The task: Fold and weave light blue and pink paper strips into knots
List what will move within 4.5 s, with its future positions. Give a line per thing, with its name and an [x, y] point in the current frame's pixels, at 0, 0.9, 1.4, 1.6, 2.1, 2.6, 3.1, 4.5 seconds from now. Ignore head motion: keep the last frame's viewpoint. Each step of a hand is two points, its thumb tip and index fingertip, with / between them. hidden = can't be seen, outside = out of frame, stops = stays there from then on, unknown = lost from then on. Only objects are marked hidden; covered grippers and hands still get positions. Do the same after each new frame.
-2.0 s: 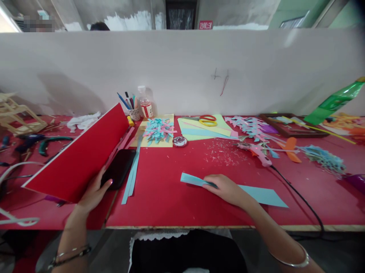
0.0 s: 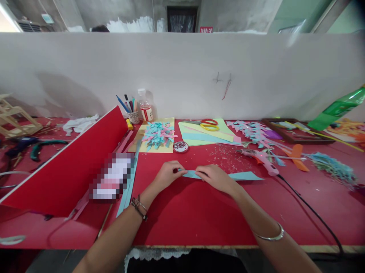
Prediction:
left hand: [187, 171]/[186, 173] [182, 165]/[181, 170] [186, 169]/[183, 173] [185, 169]/[183, 172] [187, 170]/[186, 173] [184, 166]/[184, 171] stops
right hand: [197, 173]/[196, 177] [197, 170]/[197, 176] [197, 170]/[191, 171] [200, 169]/[191, 168] [193, 172]/[190, 173] stops

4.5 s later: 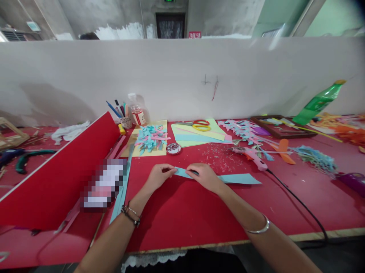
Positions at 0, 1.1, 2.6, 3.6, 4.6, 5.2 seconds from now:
wide light blue paper strip: [218, 178] [212, 177] [178, 176] [171, 173] [156, 184] [155, 183]
left hand: [177, 169]/[176, 174] [173, 169]/[174, 171] [173, 176]/[173, 176] [173, 172]/[171, 175] [179, 170]/[176, 174] [177, 170]/[174, 173]
right hand: [186, 172]/[186, 174] [187, 174]/[185, 175] [190, 174]/[192, 176] [194, 169]/[195, 171] [193, 162]/[190, 166] [196, 159]/[192, 162]

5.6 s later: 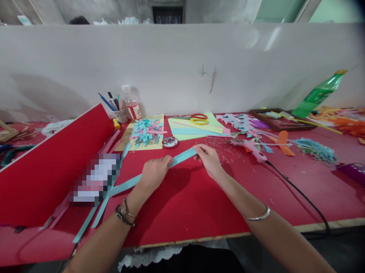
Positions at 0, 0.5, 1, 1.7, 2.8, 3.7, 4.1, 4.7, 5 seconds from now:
wide light blue paper strip: [155, 170] [169, 162] [175, 169] [181, 168] [196, 176] [211, 184] [210, 186] [190, 201] [184, 199]
left hand: [171, 162]/[167, 164] [170, 161]/[166, 164] [174, 168]/[172, 170] [174, 167]/[171, 169] [171, 180]/[167, 185] [167, 193]/[166, 198] [180, 194]/[176, 196] [178, 198]/[175, 200] [180, 198]/[176, 198]
right hand: [196, 147]/[193, 150] [208, 140]/[204, 145] [182, 165]/[182, 167] [183, 165]/[185, 166] [193, 175]/[196, 177] [190, 188]/[190, 188] [183, 193]/[184, 190] [189, 198]/[194, 197] [191, 199]/[192, 196]

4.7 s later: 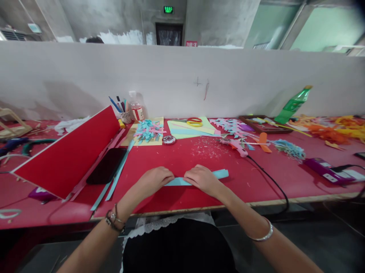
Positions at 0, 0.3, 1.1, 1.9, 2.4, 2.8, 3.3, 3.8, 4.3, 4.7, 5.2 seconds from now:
wide light blue paper strip: [184, 181] [179, 180] [179, 183] [181, 183] [175, 184] [172, 184] [173, 183] [206, 186] [204, 180] stops
left hand: [174, 177]/[172, 181] [176, 178]/[173, 180] [172, 183]/[180, 180] [165, 190]/[180, 187] [139, 213]/[149, 190] [136, 201]/[139, 193] [155, 187]/[155, 187] [169, 195]/[172, 192] [166, 191]/[165, 195] [165, 187]/[162, 191] [165, 185]/[162, 190]
right hand: [183, 179]/[187, 180] [185, 179]/[185, 179] [193, 180]/[197, 180] [204, 175]/[208, 177] [204, 175]/[207, 177] [204, 175]/[207, 177] [189, 183]/[187, 183] [186, 190]/[184, 190] [182, 190]/[183, 193] [181, 185]/[186, 186] [180, 183]/[186, 185]

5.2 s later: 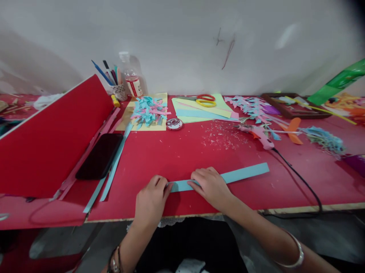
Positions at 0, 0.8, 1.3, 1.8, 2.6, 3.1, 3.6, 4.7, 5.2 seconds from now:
wide light blue paper strip: [220, 179] [219, 179] [220, 178] [220, 180] [212, 181] [222, 181] [204, 175] [198, 175] [176, 185]
left hand: [170, 183]/[166, 187] [192, 215]/[190, 193] [163, 207]/[165, 195] [193, 220]/[191, 192] [191, 212]/[195, 186] [193, 204]/[193, 187] [191, 178]/[189, 178] [180, 174]/[174, 179] [196, 177]/[190, 178]
right hand: [188, 181]/[194, 183] [187, 182]/[193, 182] [188, 182]/[193, 182] [194, 185]/[198, 182] [242, 177]/[244, 175] [263, 172]/[258, 160] [212, 178]/[205, 177] [239, 169]/[234, 161] [201, 181]/[205, 186]

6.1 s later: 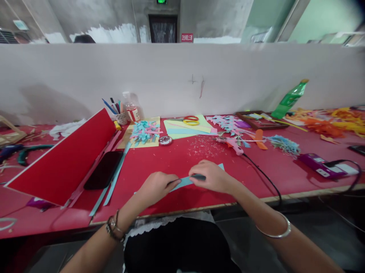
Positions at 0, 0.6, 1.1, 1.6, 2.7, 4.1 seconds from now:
wide light blue paper strip: [184, 181] [176, 182] [172, 184] [171, 182] [180, 185] [190, 161]
left hand: [181, 181]/[176, 186] [171, 181]/[163, 190] [171, 181]/[173, 183] [162, 178]/[160, 182] [183, 182]/[178, 185] [133, 171]/[133, 176]
right hand: [190, 179]/[190, 181] [209, 174]/[210, 178] [186, 180]/[186, 181] [189, 178]/[193, 184] [191, 181]/[193, 184] [212, 165]/[214, 172]

